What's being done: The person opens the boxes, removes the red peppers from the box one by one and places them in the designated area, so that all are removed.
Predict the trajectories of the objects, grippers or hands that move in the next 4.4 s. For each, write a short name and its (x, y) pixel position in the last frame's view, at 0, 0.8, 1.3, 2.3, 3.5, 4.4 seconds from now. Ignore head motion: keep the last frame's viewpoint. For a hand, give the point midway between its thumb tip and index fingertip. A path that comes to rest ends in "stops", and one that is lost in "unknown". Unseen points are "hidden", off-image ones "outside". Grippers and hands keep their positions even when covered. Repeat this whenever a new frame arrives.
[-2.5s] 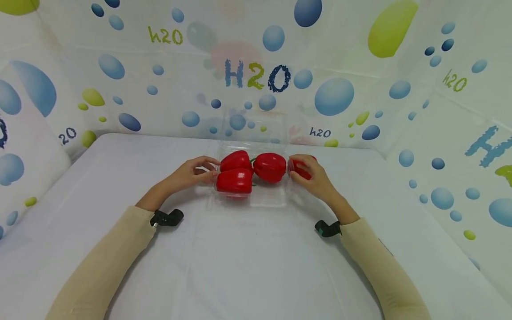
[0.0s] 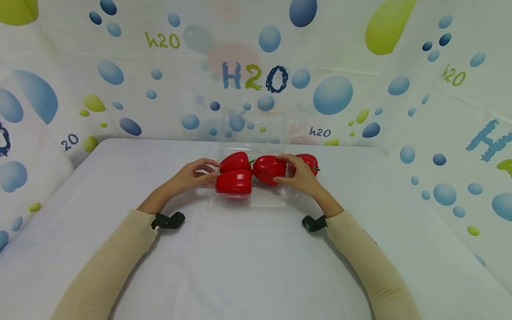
red bell pepper: (269, 169) (271, 166) (271, 166) (272, 162) (282, 156) (292, 150)
right hand: (269, 168) (272, 165) (273, 164) (273, 162) (283, 154) (293, 148)

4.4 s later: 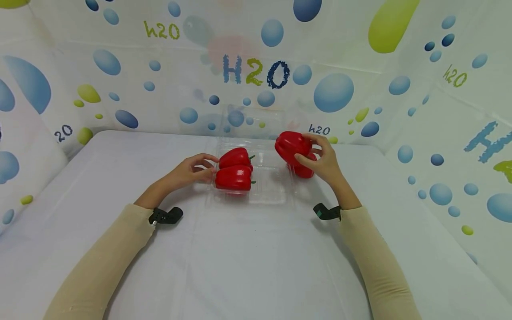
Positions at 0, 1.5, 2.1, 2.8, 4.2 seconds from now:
red bell pepper: (293, 148) hidden (313, 143) (319, 144) (327, 147)

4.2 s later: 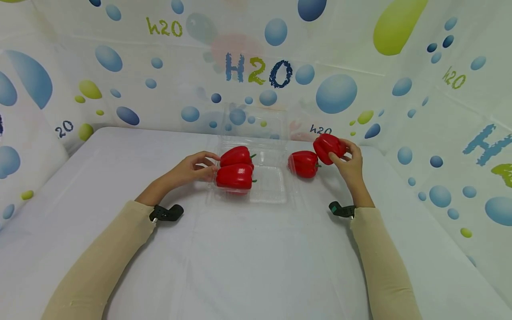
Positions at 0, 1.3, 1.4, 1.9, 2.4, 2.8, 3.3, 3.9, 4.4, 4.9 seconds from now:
red bell pepper: (329, 148) (329, 158) (329, 159) (328, 161) stops
right hand: (328, 145) (328, 154) (328, 155) (326, 156) (326, 154) (327, 154) (328, 155) (328, 152) (327, 150) (326, 145)

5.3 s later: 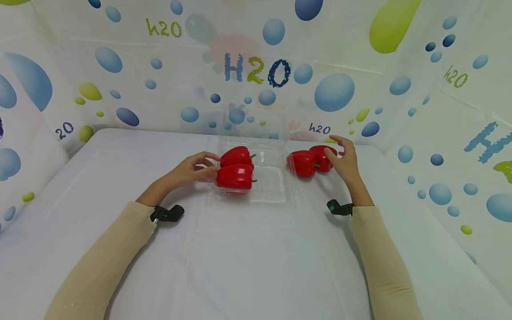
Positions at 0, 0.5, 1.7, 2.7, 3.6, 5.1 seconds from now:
right hand: (322, 142) (318, 142) (307, 143) (294, 146) (283, 153) (254, 172)

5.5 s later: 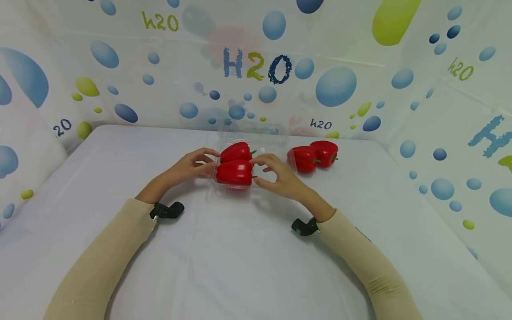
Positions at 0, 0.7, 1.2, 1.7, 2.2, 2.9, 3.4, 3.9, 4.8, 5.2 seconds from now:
red bell pepper: (234, 173) (234, 173) (234, 174) (234, 173) (236, 171) (238, 170) (238, 169) (238, 169) (242, 169) (246, 170)
right hand: (247, 172) (242, 173) (236, 172) (235, 172) (238, 169) (241, 166) (241, 165) (242, 165) (248, 165) (251, 166)

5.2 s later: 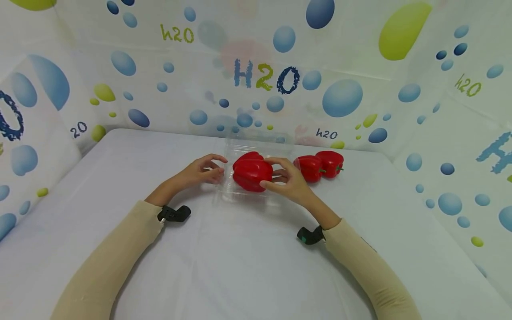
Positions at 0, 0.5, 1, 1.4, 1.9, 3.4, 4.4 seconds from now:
red bell pepper: (253, 175) (255, 175) (258, 175) (261, 173) (263, 172) (279, 172) (294, 164)
right hand: (258, 172) (260, 171) (263, 171) (266, 170) (269, 169) (286, 171) (301, 164)

